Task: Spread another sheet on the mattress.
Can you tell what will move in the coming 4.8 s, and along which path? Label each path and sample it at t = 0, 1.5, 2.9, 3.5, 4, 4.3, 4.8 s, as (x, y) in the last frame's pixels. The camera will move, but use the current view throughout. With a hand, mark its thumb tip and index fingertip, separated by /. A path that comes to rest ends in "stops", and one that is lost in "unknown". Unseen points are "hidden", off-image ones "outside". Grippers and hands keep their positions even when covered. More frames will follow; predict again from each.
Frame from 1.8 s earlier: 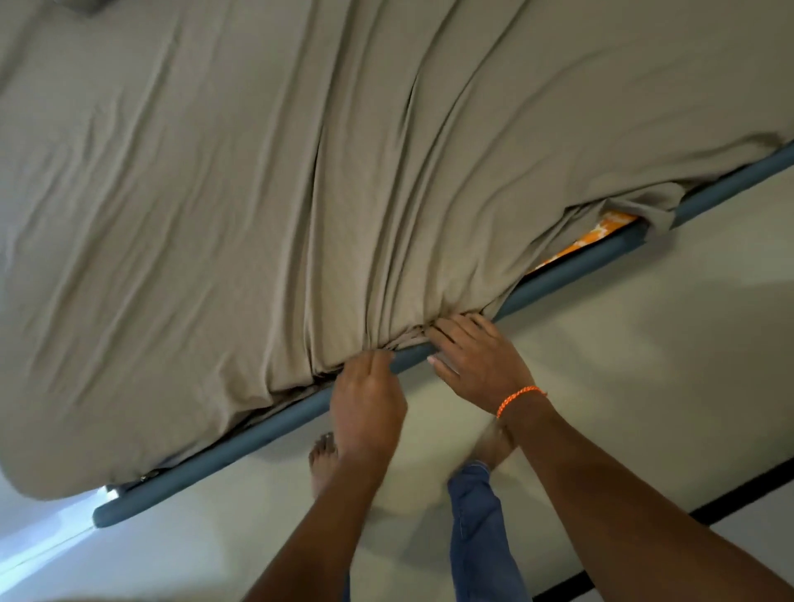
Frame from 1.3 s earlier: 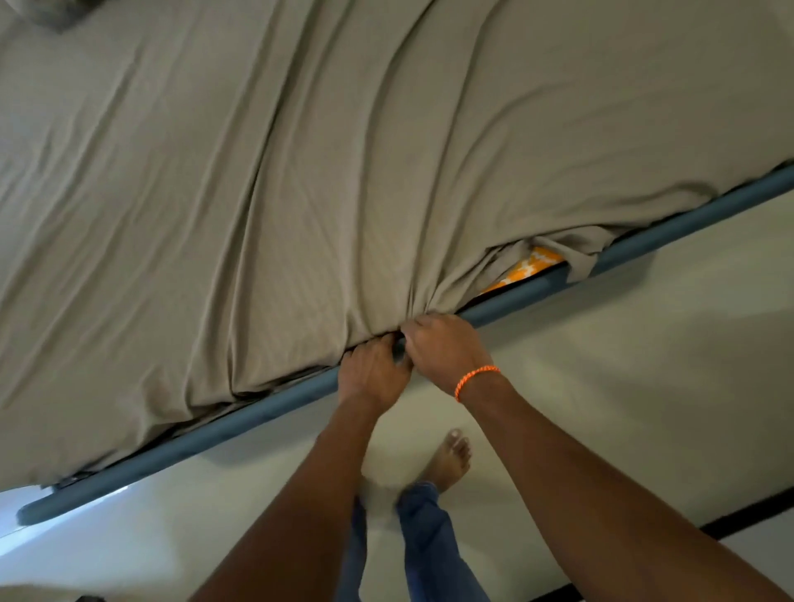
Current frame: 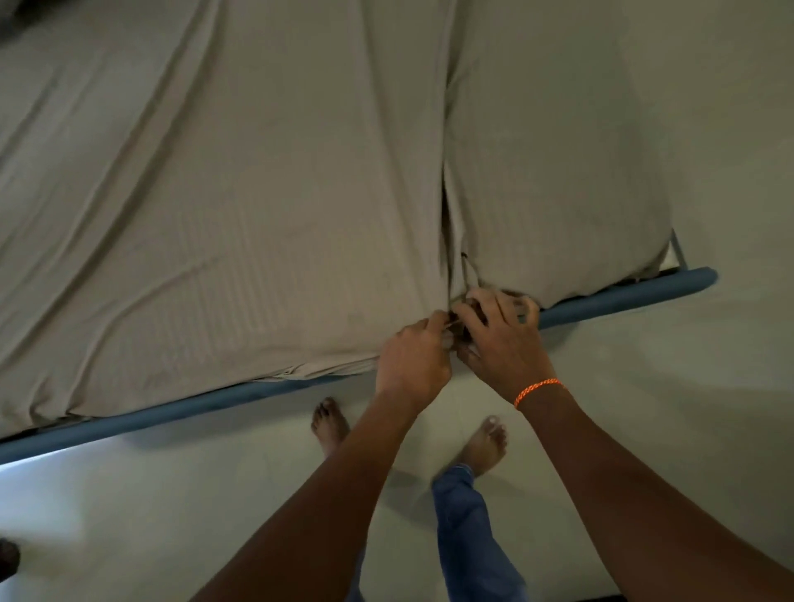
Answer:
grey-beige bed sheet: (323, 180) (382, 162) (391, 146) (425, 142) (431, 159) (415, 170) (345, 209)
left hand: (442, 350)/(445, 324) (513, 310)/(522, 287) (590, 320)/(600, 307) (606, 309)/(596, 290) (623, 314)/(580, 291) (603, 285)/(568, 301) (454, 366)/(455, 344)
right hand: (464, 337)/(464, 308) (545, 305)/(538, 300) (659, 308)/(661, 275) (648, 304)/(637, 271) (646, 309)/(642, 293) (623, 301)/(626, 280) (488, 356)/(467, 333)

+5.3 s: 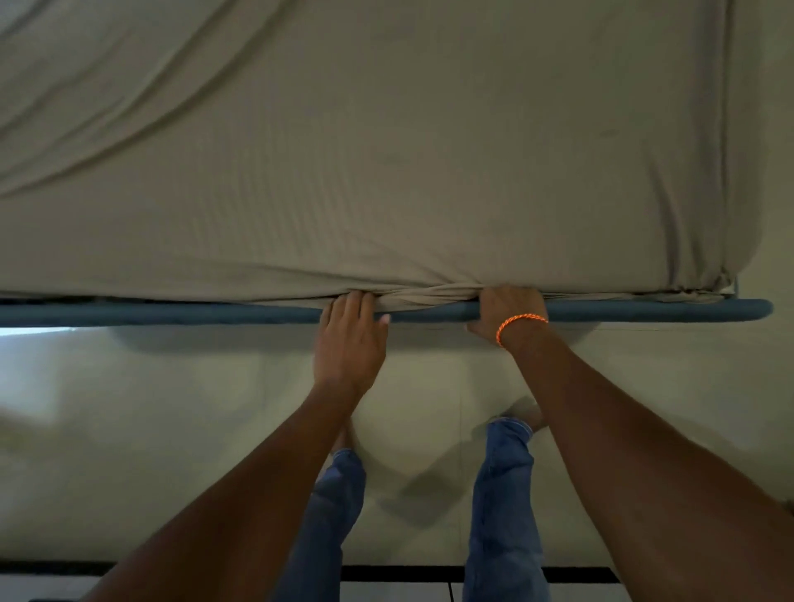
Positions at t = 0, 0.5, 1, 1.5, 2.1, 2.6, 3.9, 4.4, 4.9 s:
grey-beige bed sheet: (378, 149) (332, 149) (183, 136) (121, 132) (140, 97) (163, 82) (369, 118) (421, 121) (450, 114)
left hand: (382, 313)/(369, 304) (379, 301)/(364, 311) (121, 293)/(133, 309) (70, 288)/(72, 312) (123, 232)/(128, 231) (160, 256)/(160, 236) (434, 260)/(434, 234) (431, 251)/(440, 241) (430, 256)/(447, 249)
right hand: (471, 322)/(490, 306) (377, 336)/(405, 309) (301, 311)/(308, 303) (99, 310)/(127, 303) (173, 232)/(163, 228) (156, 246)/(162, 226) (476, 257)/(491, 232) (500, 238)/(495, 238) (527, 247)/(514, 236)

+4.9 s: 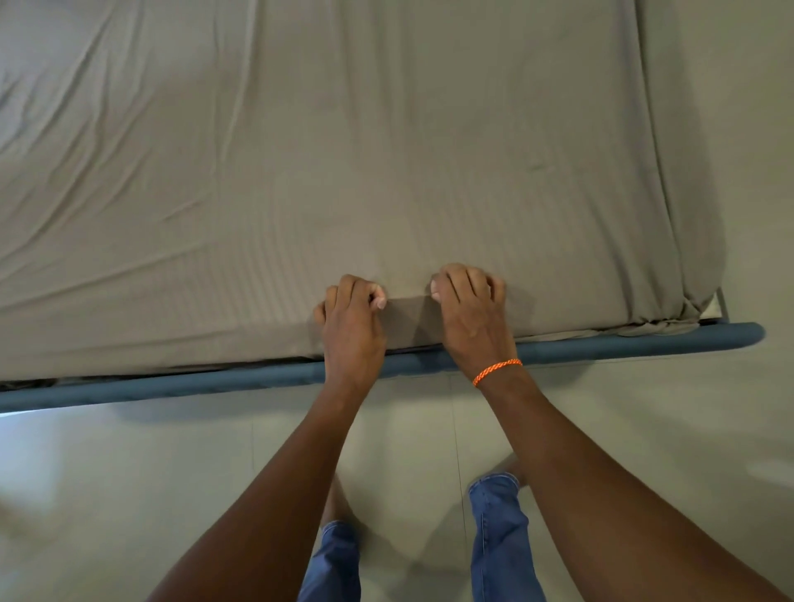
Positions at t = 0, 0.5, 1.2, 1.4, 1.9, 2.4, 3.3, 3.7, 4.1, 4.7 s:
grey-beige bed sheet: (354, 174) (372, 173) (465, 164) (516, 124) (564, 109) (576, 70) (566, 99) (559, 106) (560, 116) (550, 106)
left hand: (360, 312)/(376, 304) (411, 319)/(417, 310) (646, 250)/(629, 239) (710, 232)/(685, 246) (698, 224)/(683, 248) (738, 212)/(715, 230) (737, 243)/(715, 244) (716, 254)/(707, 246) (731, 258)/(704, 255) (711, 248)/(691, 247)
right hand: (455, 294)/(443, 284) (458, 306)/(453, 298) (681, 241)/(683, 254) (723, 237)/(706, 264) (744, 245)/(733, 257) (754, 230)/(757, 254) outside (719, 292)/(715, 255) (738, 283)/(740, 272) (693, 283)/(697, 277)

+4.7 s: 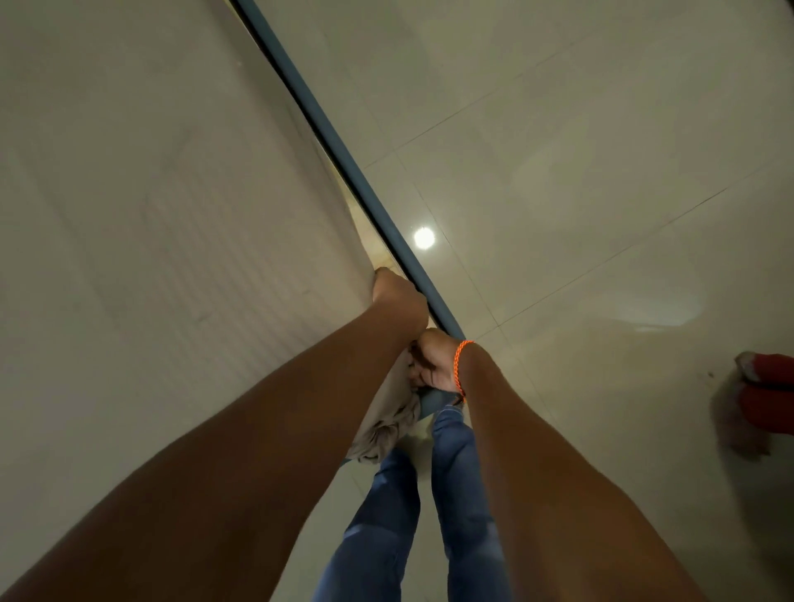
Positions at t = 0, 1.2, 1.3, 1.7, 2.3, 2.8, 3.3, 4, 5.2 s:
grey-beige bed sheet: (167, 273) hidden hidden hidden (108, 332) (118, 319) (92, 325) (124, 280) (117, 323)

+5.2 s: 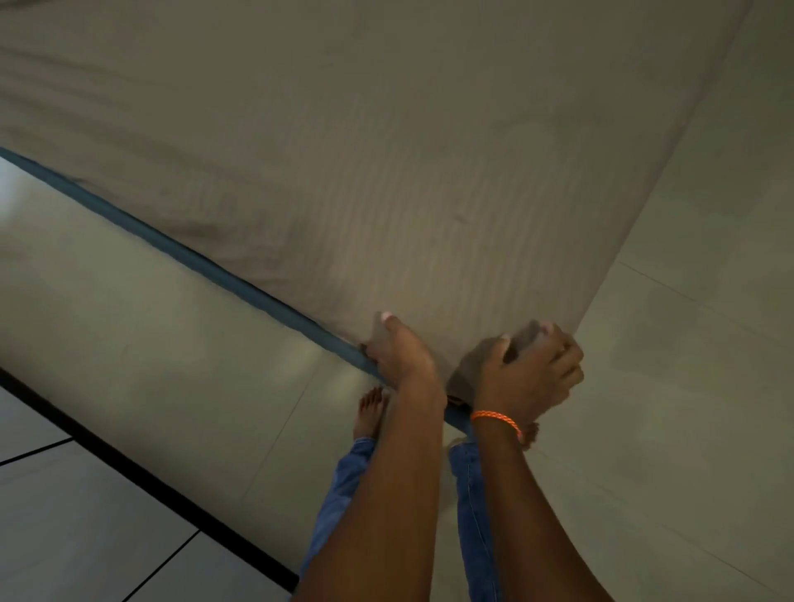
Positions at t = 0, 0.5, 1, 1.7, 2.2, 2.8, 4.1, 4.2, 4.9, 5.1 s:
grey-beige bed sheet: (409, 149) (409, 120) (409, 120) (258, 70) (223, 64) (211, 48) (213, 23) (220, 32) outside outside
left hand: (386, 314)/(383, 338) (305, 322)/(339, 328) (59, 242)/(91, 240) (37, 50)/(33, 15) outside outside outside outside outside outside
right hand: (511, 339)/(544, 329) (326, 312)/(315, 306) (138, 237)/(125, 233) (86, 67)/(114, 43) outside outside outside outside outside outside

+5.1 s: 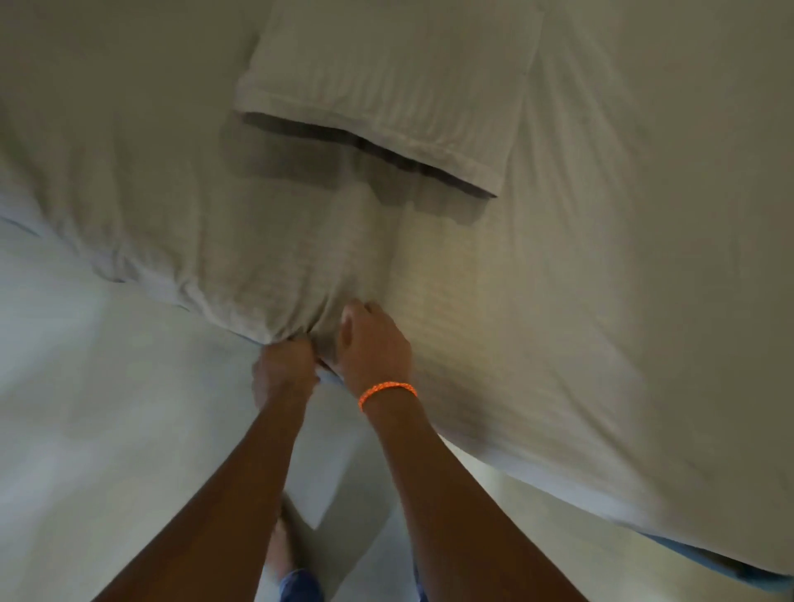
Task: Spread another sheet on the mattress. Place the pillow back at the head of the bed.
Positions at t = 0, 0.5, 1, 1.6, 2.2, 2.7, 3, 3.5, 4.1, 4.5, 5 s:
grey-beige bed sheet: (471, 254) (439, 258) (388, 252) (357, 234) (353, 232) (518, 120) stops
plain grey pillow: (391, 72) (391, 72) (391, 72) (391, 72) (391, 72) (391, 72) outside (420, 39) (650, 213) (668, 236) (668, 236)
brown and cream patchwork pillow: hidden hidden hidden hidden hidden hidden hidden (381, 39) (381, 39) (381, 39) (401, 40)
left hand: (312, 336)/(317, 362) (204, 302)/(208, 322) (129, 255)/(157, 289) (80, 269)/(94, 276) (111, 219)/(90, 215) (372, 20)/(373, 25) outside outside (749, 78)/(719, 76) (517, 33)/(515, 26) outside
right hand: (345, 325)/(352, 321) (271, 346)/(278, 344) (186, 278)/(208, 269) (113, 274)/(119, 277) (137, 232)/(140, 240) (465, 51)/(461, 51) outside/(552, 15) (544, 9)/(576, 5) outside (594, 105)/(600, 90) (435, 41)/(495, 45)

